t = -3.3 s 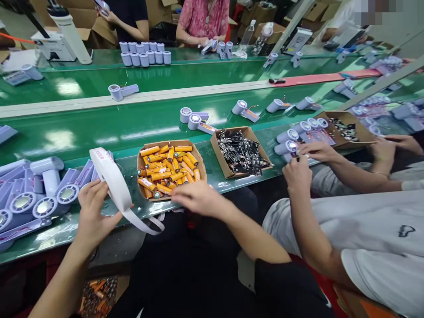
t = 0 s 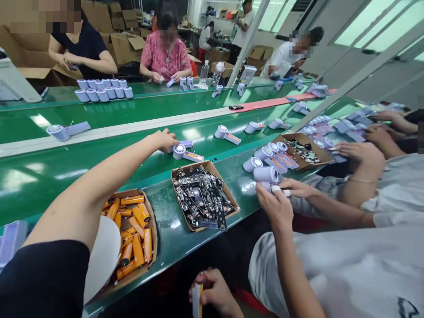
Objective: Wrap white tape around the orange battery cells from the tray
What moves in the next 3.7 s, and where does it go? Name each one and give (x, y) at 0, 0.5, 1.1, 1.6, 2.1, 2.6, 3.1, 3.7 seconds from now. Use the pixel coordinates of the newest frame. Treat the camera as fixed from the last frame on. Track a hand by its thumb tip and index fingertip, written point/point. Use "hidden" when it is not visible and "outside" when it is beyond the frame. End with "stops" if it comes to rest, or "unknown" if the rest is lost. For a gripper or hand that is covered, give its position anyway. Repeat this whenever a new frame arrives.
white tape roll: (101, 256) (101, 256) (101, 256) (101, 256) (101, 256) (88, 247) outside (31, 272)
orange battery cell: hidden outside (74, 183) (106, 182) (83, 197) (4, 250) stops
purple handheld fan housing: (182, 144) (106, 177) (99, 183) (100, 187) (70, 203) outside stops
left hand: (171, 153)/(178, 146) (96, 180)/(110, 176) (107, 173)/(111, 171) (115, 173)/(120, 172) (120, 169)/(126, 167) (59, 299)/(90, 257) outside outside/(6, 295)

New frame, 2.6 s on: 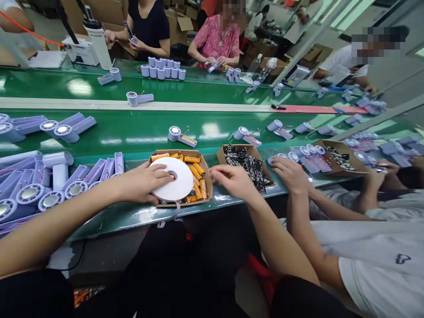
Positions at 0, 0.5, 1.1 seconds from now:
white tape roll: (171, 178) (122, 176) (147, 179)
left hand: (158, 201)/(177, 182) (134, 198)/(127, 175) (136, 202)/(149, 181)
right hand: (211, 173)/(208, 176) (175, 208)/(177, 209) (198, 161)/(195, 158)

